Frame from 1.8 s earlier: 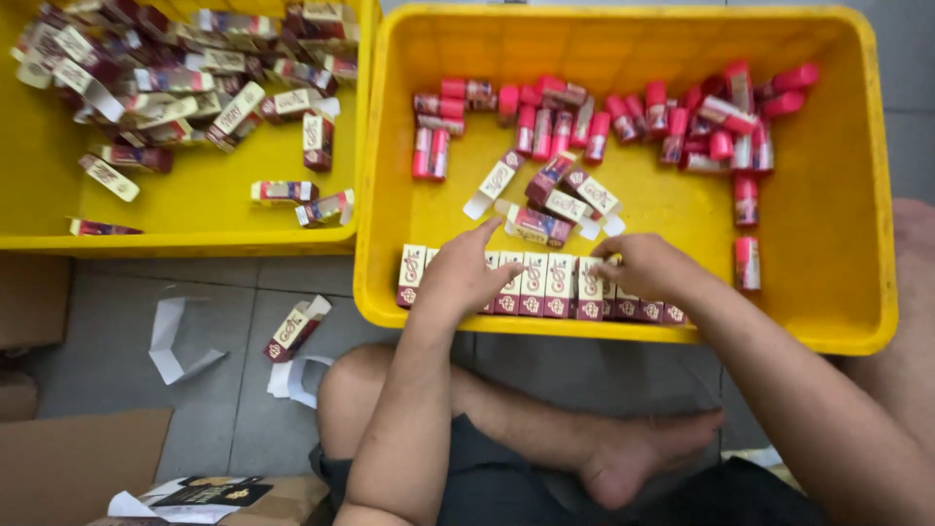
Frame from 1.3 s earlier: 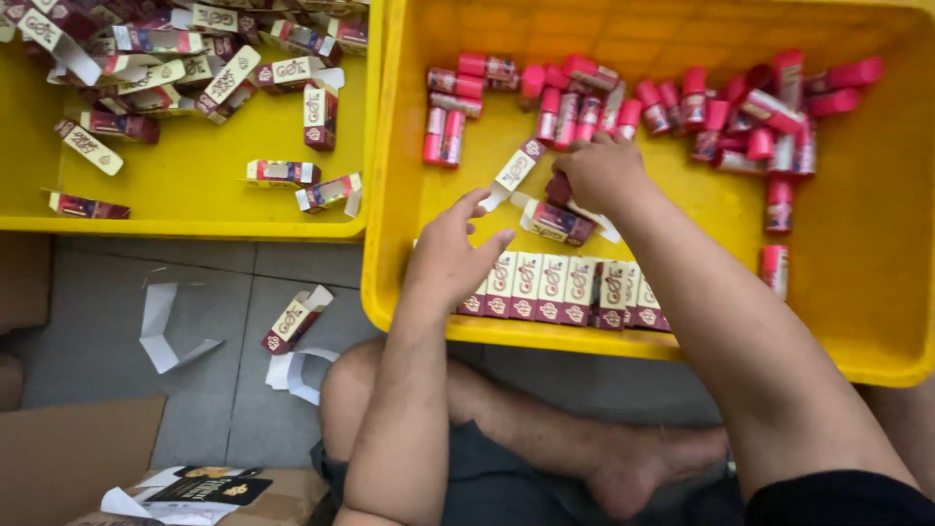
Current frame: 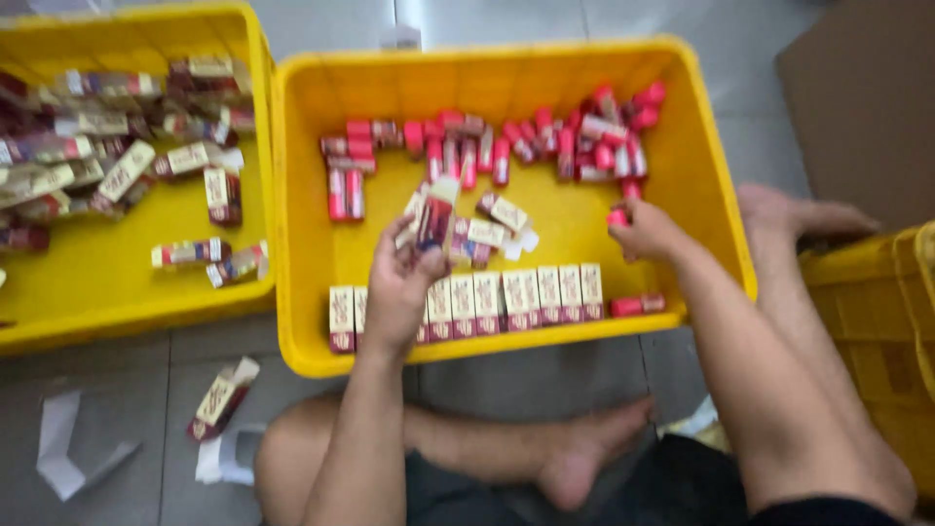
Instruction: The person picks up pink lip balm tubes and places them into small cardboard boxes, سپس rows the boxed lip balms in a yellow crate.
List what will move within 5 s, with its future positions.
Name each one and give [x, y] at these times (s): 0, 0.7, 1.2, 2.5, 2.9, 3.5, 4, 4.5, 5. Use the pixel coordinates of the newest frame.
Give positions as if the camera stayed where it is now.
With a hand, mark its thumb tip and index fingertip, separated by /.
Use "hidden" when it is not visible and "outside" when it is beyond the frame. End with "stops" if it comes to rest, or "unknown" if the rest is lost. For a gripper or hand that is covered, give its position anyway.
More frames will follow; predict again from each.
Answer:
cream and maroon lip balm box: [434, 219] [447, 260] [478, 277] [503, 281] [512, 280] [504, 287] stops
pink lip balm tube: [621, 222] [561, 256] [555, 261] hidden hidden hidden hidden hidden hidden
left hand: [437, 252]/[414, 218] [489, 278]/[468, 233] [506, 302]/[496, 253] [530, 319]/[516, 264] [524, 319]/[510, 272] [521, 323]/[512, 274] [518, 321]/[510, 272] [518, 323]/[510, 273] [509, 325]/[510, 276]
right hand: [613, 235]/[614, 216] [568, 270]/[603, 226] [568, 286]/[611, 220] [527, 272]/[526, 241] [520, 299]/[520, 275] [540, 293]/[525, 282] [543, 297]/[529, 278] [544, 296]/[528, 282] [544, 302]/[527, 288]

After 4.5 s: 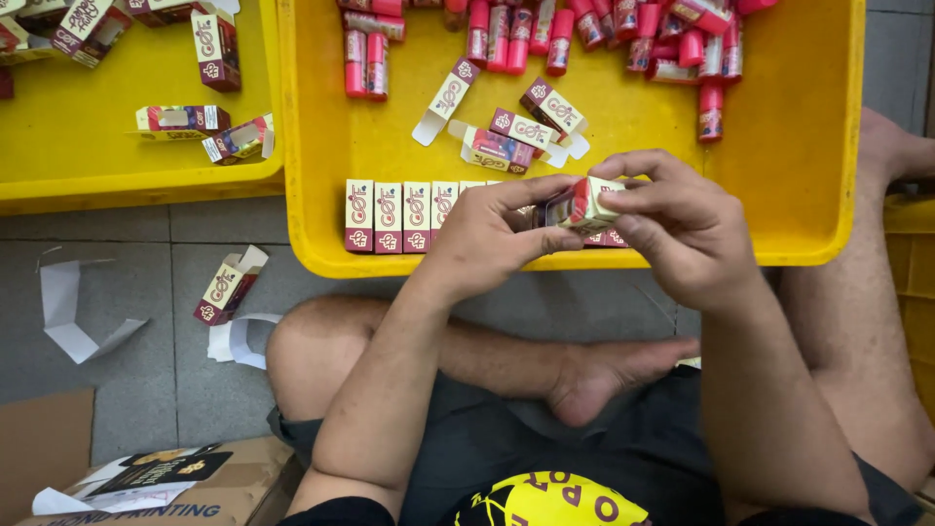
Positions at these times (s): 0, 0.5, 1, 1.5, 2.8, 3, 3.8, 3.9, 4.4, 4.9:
cream and maroon lip balm box: [554, 107] [554, 107] [554, 107] [554, 107] [546, 103] [550, 90] [492, 139] [492, 136] [543, 167] [570, 204]
pink lip balm tube: [713, 224] [713, 224] [713, 224] [713, 224] [713, 224] [713, 224] [671, 240] [669, 234] [714, 145] [691, 188]
left hand: [576, 248]/[573, 187] [568, 250]/[576, 190] [565, 249]/[575, 184] [568, 234]/[563, 171] [506, 200]/[487, 144] [507, 183]/[473, 112] [505, 169]/[466, 136] [504, 169]/[469, 133] [547, 206]/[538, 146] [566, 233]/[570, 178]
right hand: [620, 221]/[605, 201] [621, 228]/[605, 208] [618, 229]/[606, 207] [593, 231]/[581, 186] [559, 142]/[570, 101] [585, 93]/[578, 78] [675, 246]/[669, 231] [674, 250]/[669, 228] [696, 188]/[688, 136] [662, 224]/[725, 154]

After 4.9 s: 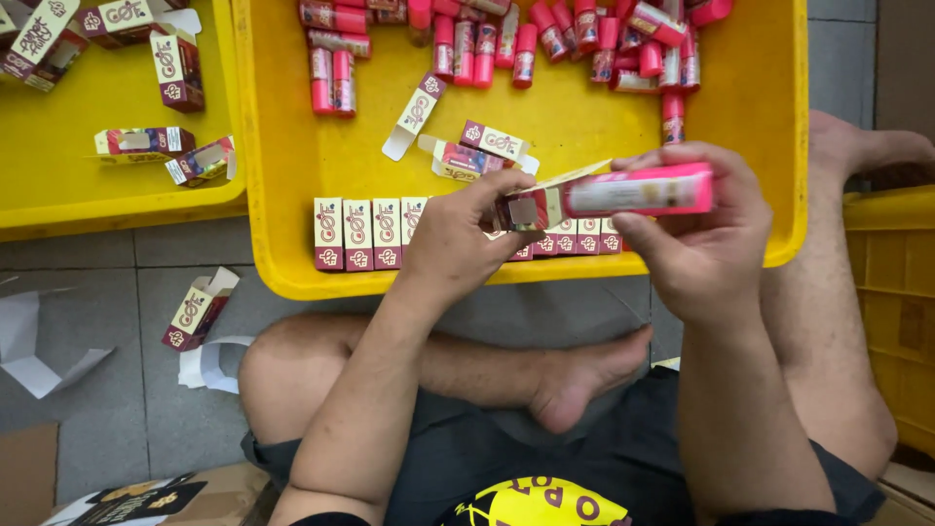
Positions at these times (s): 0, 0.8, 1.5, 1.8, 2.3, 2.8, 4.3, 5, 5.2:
cream and maroon lip balm box: [532, 209] [544, 221] [553, 220] [542, 211] [540, 215] [550, 215] [554, 207] [578, 211] [581, 205]
left hand: [529, 238]/[530, 184] [561, 252]/[556, 200] [563, 269]/[550, 199] [552, 251]/[540, 195] [555, 254]/[544, 198] [556, 257]/[547, 200] [561, 241]/[557, 182] [495, 193]/[472, 132] [497, 195]/[475, 135]
right hand: [617, 226]/[668, 157] [572, 236]/[568, 205] [562, 221]/[578, 170] [555, 230]/[551, 205] [573, 225]/[571, 209] [581, 228]/[572, 219] [582, 231]/[571, 208] [592, 190]/[586, 177] [599, 178]/[591, 167]

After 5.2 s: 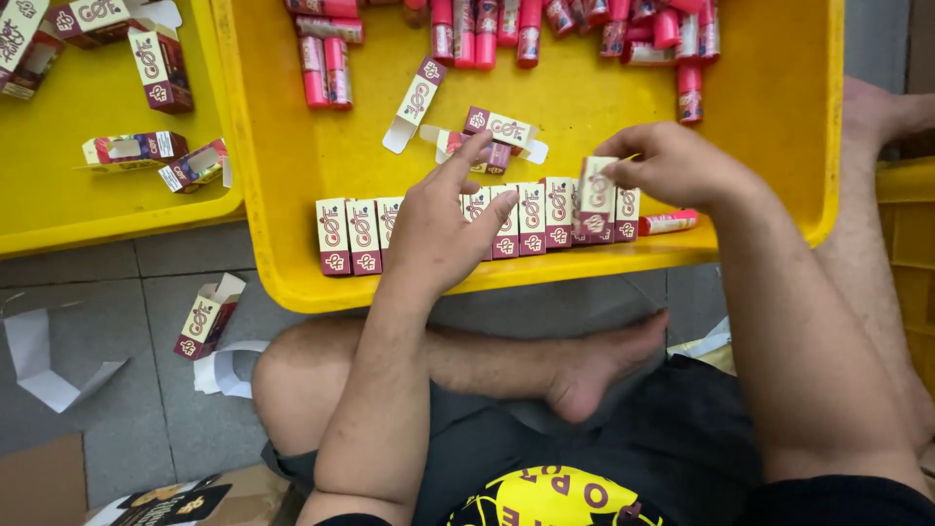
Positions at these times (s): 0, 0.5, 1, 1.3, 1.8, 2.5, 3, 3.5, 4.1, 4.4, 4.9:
cream and maroon lip balm box: [595, 197] [583, 213] stops
cream and maroon lip balm box: [500, 126] [500, 126] [487, 164] [454, 150] [473, 150] [543, 201] [562, 215] [576, 217] [561, 219] [554, 211] [562, 204]
pink lip balm tube: [668, 222] [668, 222] [668, 222] [658, 225] [683, 165] [675, 187] [626, 212] hidden hidden hidden hidden
left hand: [510, 198]/[486, 136] [470, 182]/[445, 119] [499, 194]/[478, 142] [473, 171]/[456, 124] [498, 175]/[481, 126] [543, 233]/[548, 174] [544, 251]/[567, 188] [573, 275]/[578, 192] [572, 266]/[562, 189] [560, 245]/[539, 189] [566, 238]/[544, 183]
right hand: [614, 172]/[605, 160] [528, 156]/[519, 102] [534, 126]/[507, 87] [686, 230]/[655, 217] [714, 173]/[705, 164] [708, 220]/[788, 155] [621, 241]/[652, 220] [606, 206]/[593, 184] [571, 212]/[577, 170] [564, 242]/[564, 197] [571, 244]/[559, 212]

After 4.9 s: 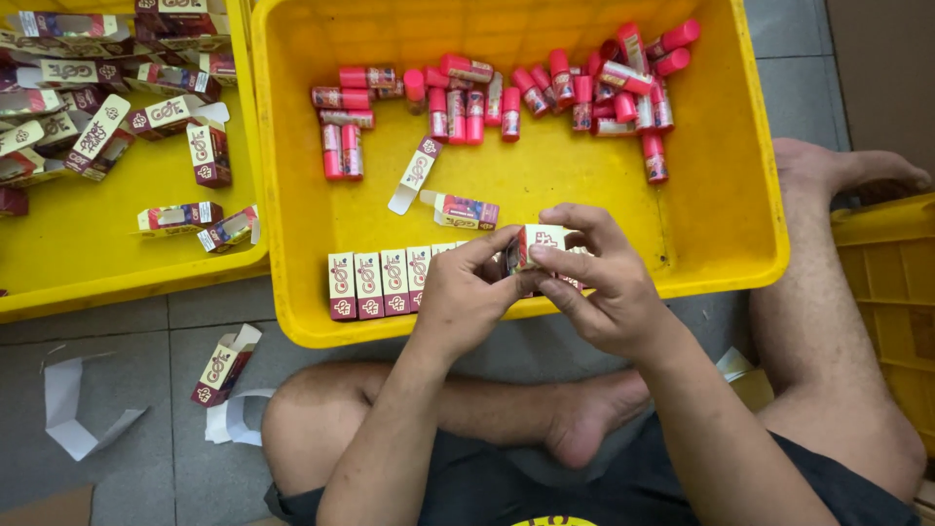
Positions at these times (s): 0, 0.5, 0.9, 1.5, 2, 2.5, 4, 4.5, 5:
cream and maroon lip balm box: [535, 248] [636, 207] [589, 256] stops
cream and maroon lip balm box: [466, 212] [466, 212] [466, 212] [448, 206] [441, 200] [465, 198] [541, 279] [529, 271] [530, 258]
left hand: [543, 279]/[523, 233] [516, 261]/[491, 208] [496, 246]/[477, 200] [420, 215]/[398, 180] [460, 224]/[437, 189] [478, 233]/[453, 193] [552, 303]/[551, 246] [540, 288]/[536, 243] [535, 287]/[522, 234]
right hand: [543, 281]/[529, 253] [654, 192]/[652, 168] [594, 230]/[592, 227] [470, 221]/[462, 197] [529, 205]/[509, 137] [640, 174]/[661, 158] [565, 275]/[559, 246] [543, 269]/[528, 246] [533, 289]/[531, 248]

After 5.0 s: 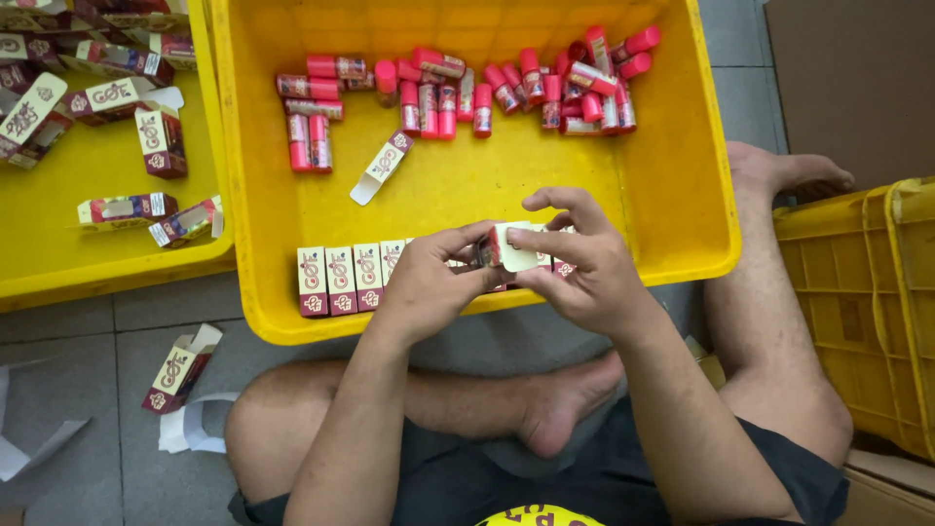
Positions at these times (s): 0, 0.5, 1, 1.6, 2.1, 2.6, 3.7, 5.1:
cream and maroon lip balm box: [507, 245] [504, 243] [605, 215] [578, 239] hidden hidden hidden hidden
cream and maroon lip balm box: [387, 159] [387, 159] [387, 159] [387, 159] [312, 218] [338, 238] [460, 255] [472, 246]
pink lip balm tube: [386, 80] [386, 80] [386, 80] [386, 80] [386, 80] [393, 95] [546, 268] hidden
left hand: [510, 276]/[496, 224] [514, 280]/[491, 226] [448, 236]/[432, 185] [335, 210]/[308, 171] [331, 211]/[267, 202] [338, 230]/[311, 215] [500, 308]/[486, 271] [501, 265]/[480, 232]
right hand: [510, 277]/[507, 236] [515, 277]/[502, 252] [615, 195]/[609, 187] [489, 172]/[488, 139] [320, 232]/[300, 195] [401, 124]/[400, 91] [563, 236]/[595, 272] [498, 240]/[491, 218]

